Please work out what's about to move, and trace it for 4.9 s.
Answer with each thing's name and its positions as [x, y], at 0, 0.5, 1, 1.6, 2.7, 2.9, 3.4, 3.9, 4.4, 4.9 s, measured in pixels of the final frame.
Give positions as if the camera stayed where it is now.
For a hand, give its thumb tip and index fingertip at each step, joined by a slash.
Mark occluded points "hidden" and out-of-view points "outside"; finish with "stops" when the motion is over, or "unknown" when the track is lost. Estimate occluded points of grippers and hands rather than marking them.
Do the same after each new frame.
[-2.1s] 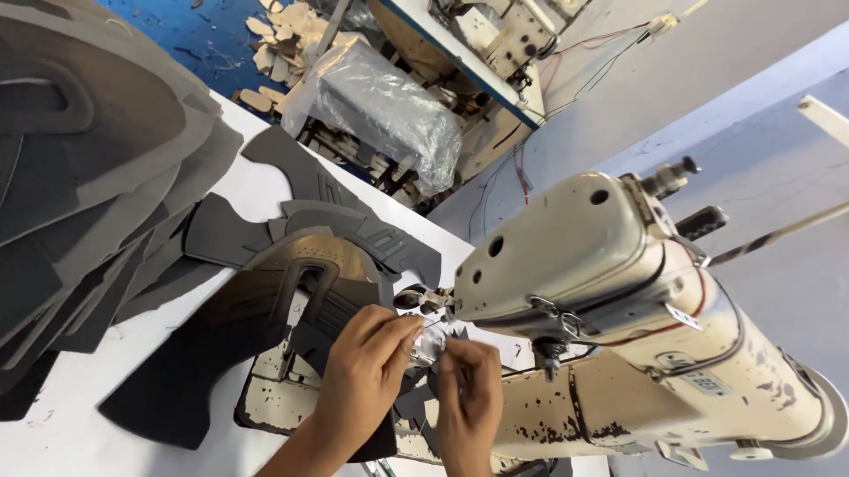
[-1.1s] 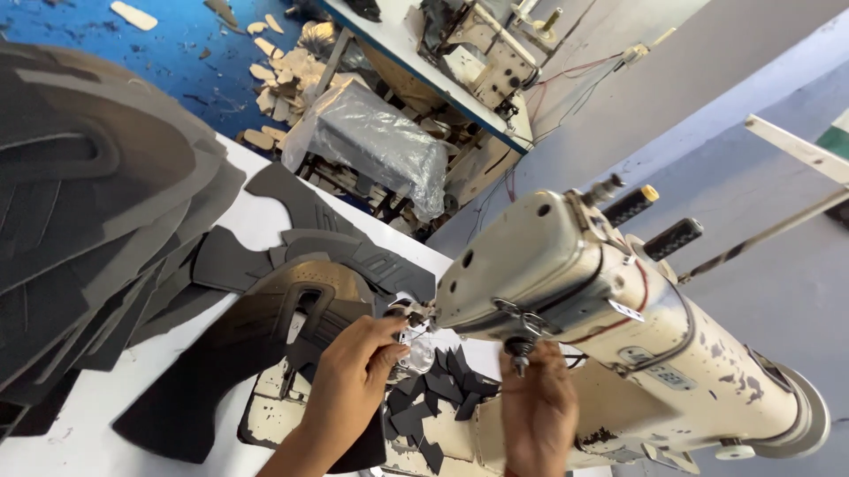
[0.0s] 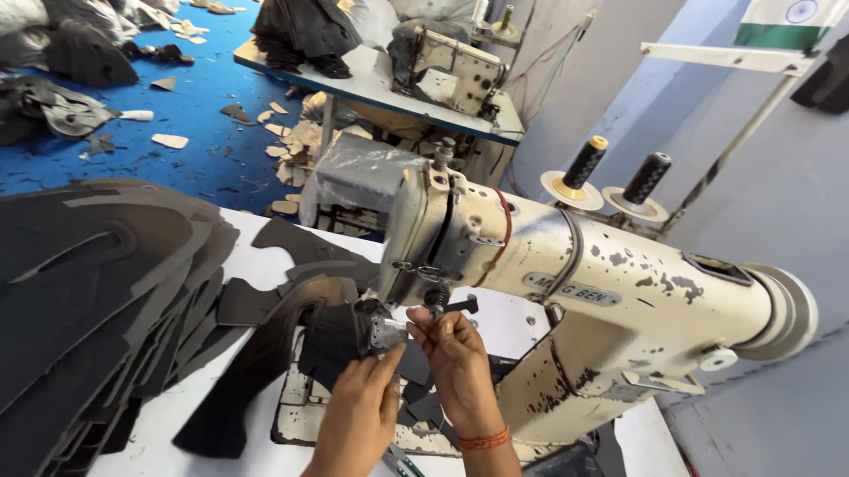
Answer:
black shoe upper: [295, 331] [295, 331] [295, 331] [305, 363] [340, 319] [346, 314] [344, 314] [353, 308] [345, 301] [347, 297]
left hand: [394, 389]/[397, 345] [402, 392]/[407, 378] [382, 322]/[376, 302] [314, 399]/[325, 403] [366, 326]/[364, 324] [373, 321]/[369, 309] [377, 328]/[371, 319] [382, 309]/[375, 288] [376, 303]/[359, 295] [377, 301]/[361, 295]
right hand: [444, 319]/[441, 328] [451, 329]/[459, 337] [502, 384]/[494, 393] [368, 405]/[375, 408] [437, 377]/[444, 361] [449, 377]/[449, 375] [457, 369]/[462, 372] [460, 366]/[465, 365] outside/[419, 456] [410, 474]/[419, 456]

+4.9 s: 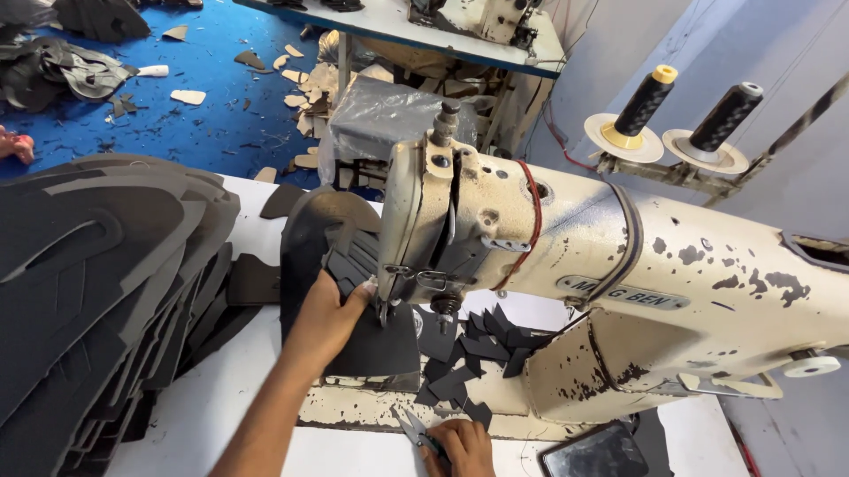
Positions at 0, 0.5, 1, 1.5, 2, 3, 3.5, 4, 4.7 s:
black shoe upper: [342, 278] [321, 336] [357, 417] [344, 406] [337, 414] [331, 356] [299, 363] [300, 323] [309, 300]
green thread snips: [424, 440] [475, 430] [479, 433] stops
left hand: [371, 286]/[354, 279] [370, 289]/[360, 297] [335, 370]/[324, 367] [360, 325]/[361, 328] [356, 344]/[348, 340] [365, 297]/[366, 287] [374, 382]/[374, 383] [360, 325]/[359, 332] [366, 302]/[364, 308]
right hand: [425, 450]/[433, 432] [471, 429]/[476, 419] [398, 387]/[399, 361] [381, 381]/[390, 337] [383, 383]/[390, 347] [382, 347]/[387, 333] [384, 354]/[389, 338] [394, 404]/[403, 358] [409, 371]/[391, 336]

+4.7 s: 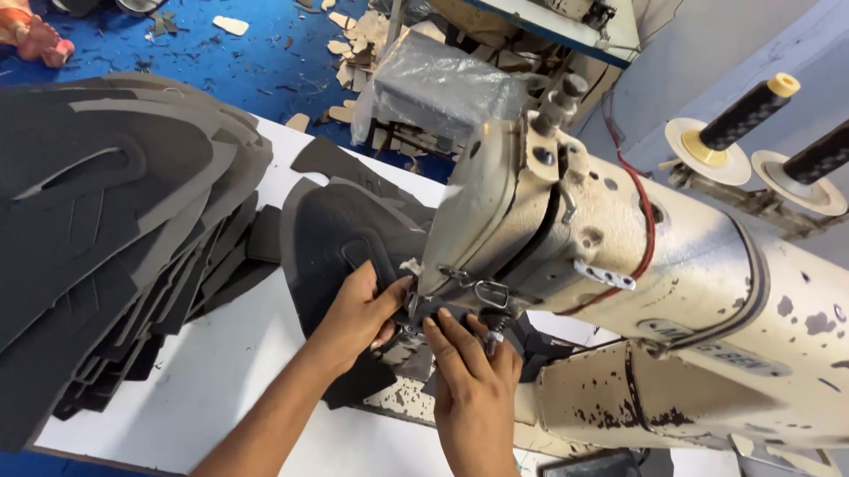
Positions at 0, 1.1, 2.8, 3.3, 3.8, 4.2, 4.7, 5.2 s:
black shoe upper: [348, 265] [363, 261] [371, 260] stops
black shoe upper: hidden hidden [65, 233] [393, 413] [376, 405] [379, 400] [371, 409] [297, 417]
black shoe upper: hidden hidden hidden [118, 299] [102, 260] outside hidden hidden
left hand: [409, 279]/[405, 285] [415, 279]/[409, 287] [115, 164]/[48, 87] outside/[393, 462] [171, 279]/[129, 187] [120, 180]/[38, 57] [242, 315]/[231, 313] [285, 474]/[284, 414]
right hand: [444, 361]/[432, 321] [637, 421]/[699, 437] unknown

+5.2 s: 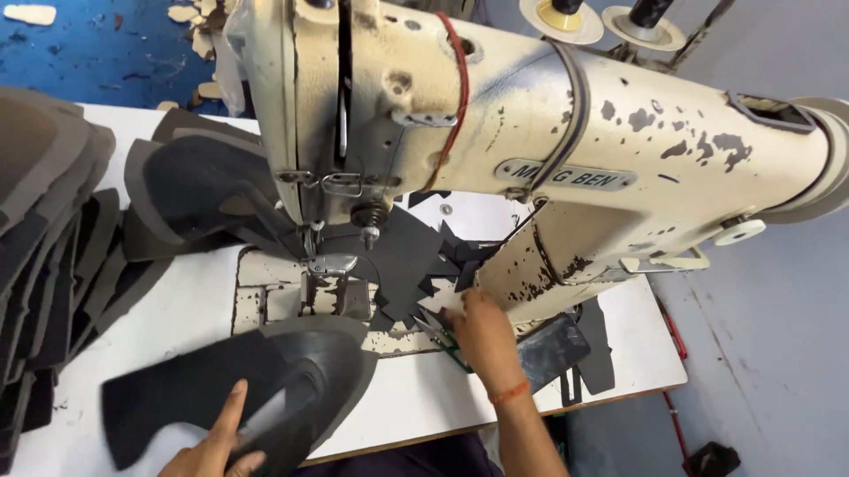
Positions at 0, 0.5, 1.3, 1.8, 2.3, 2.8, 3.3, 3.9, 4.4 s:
black shoe upper: [252, 397] [319, 403] [319, 406] [370, 376] [364, 388] stops
small black fabric tab: [467, 278] [460, 273] [479, 297] [361, 416] [358, 414] [357, 417] [358, 413] [358, 421] [368, 424]
left hand: [255, 453]/[237, 400] [304, 463]/[307, 444] [306, 457]/[298, 449] [335, 432]/[335, 423] [347, 432]/[355, 411] [348, 445]/[351, 397] [349, 437]/[342, 410] [347, 452]/[345, 438] [349, 463]/[352, 445]
right hand: [445, 315]/[458, 306] [439, 311]/[453, 296] [482, 307]/[485, 294] [407, 411]/[405, 385] [365, 419]/[381, 365] [383, 432]/[382, 402] [375, 434]/[380, 408] [375, 432]/[382, 412] [378, 440]/[387, 421]

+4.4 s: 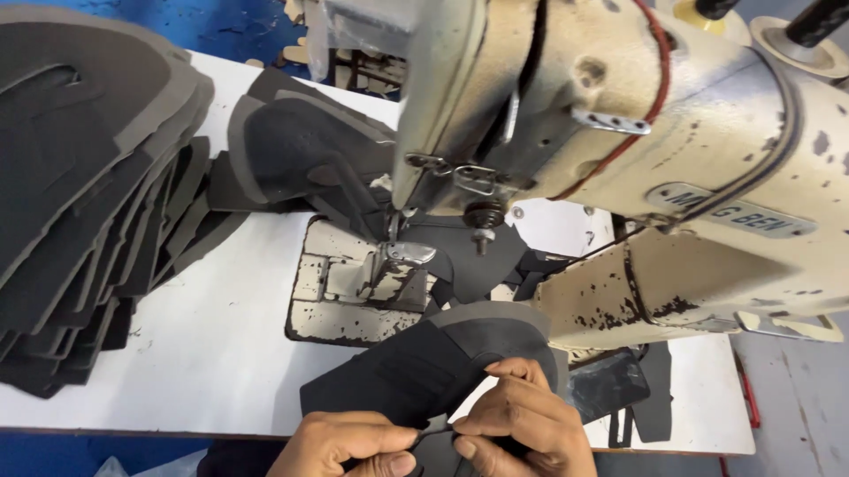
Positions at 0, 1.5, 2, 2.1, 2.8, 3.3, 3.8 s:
black shoe upper: [438, 384] [473, 410] [506, 329] [472, 302] [390, 306] stops
small black fabric tab: [436, 427] [451, 436] [446, 332] [423, 289] [392, 260] [391, 256] hidden
left hand: [409, 461]/[410, 442] [443, 462]/[446, 448] [446, 361]/[438, 355] [418, 311]/[415, 308] [386, 275]/[385, 270] [383, 270]/[386, 265] [383, 262]/[385, 259]
right hand: [452, 447]/[462, 429] [481, 463]/[496, 454] [471, 372]/[484, 340] [444, 333]/[452, 295] [415, 274]/[418, 250] [418, 268]/[419, 247] [402, 299]/[406, 265]

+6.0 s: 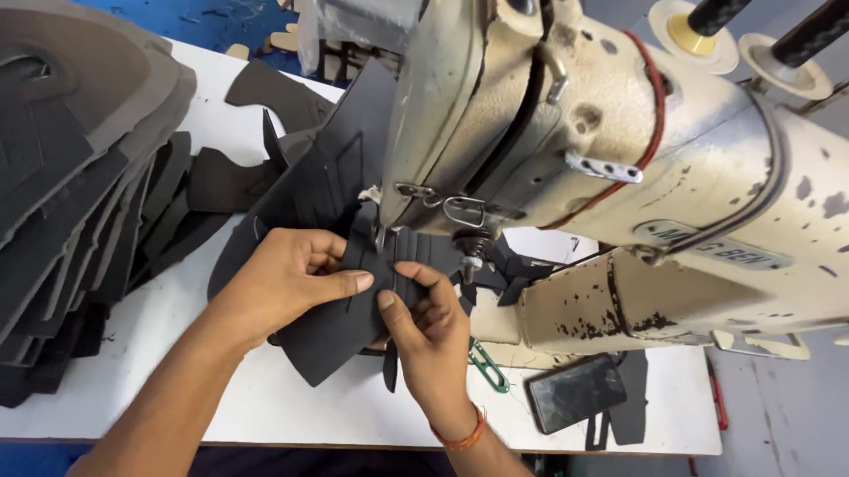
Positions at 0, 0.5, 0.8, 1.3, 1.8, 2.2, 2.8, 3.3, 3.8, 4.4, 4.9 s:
black shoe upper: [325, 179] [325, 179] [325, 179] [325, 179] [325, 179] [325, 179] [325, 179] [244, 354] [228, 368] outside hidden
black shoe upper: [378, 285] [355, 268] [359, 259] [349, 249] [360, 257] [376, 249] [350, 248] [292, 304] stops
green thread snips: [487, 366] [487, 366] [487, 366] [487, 366] [487, 366] [487, 366] [473, 366] [463, 366] [292, 371] [354, 385] [475, 365]
left hand: [366, 280]/[364, 274] [363, 262]/[361, 257] [366, 246]/[369, 236] [369, 273]/[348, 275] [363, 246]/[349, 253] [370, 243]/[357, 245] [380, 333]/[361, 300] [260, 361]/[245, 342] [251, 391]/[241, 378] [167, 422]/[168, 384] [307, 242]/[291, 234]
right hand: [386, 295]/[397, 272] [390, 294]/[399, 260] [396, 274]/[399, 259] [393, 324]/[406, 284] [386, 299]/[395, 260] [386, 301]/[403, 261] [450, 340]/[464, 312] [467, 371]/[476, 362] [297, 352]/[304, 353] [350, 389]/[368, 358] [464, 372]/[490, 344]

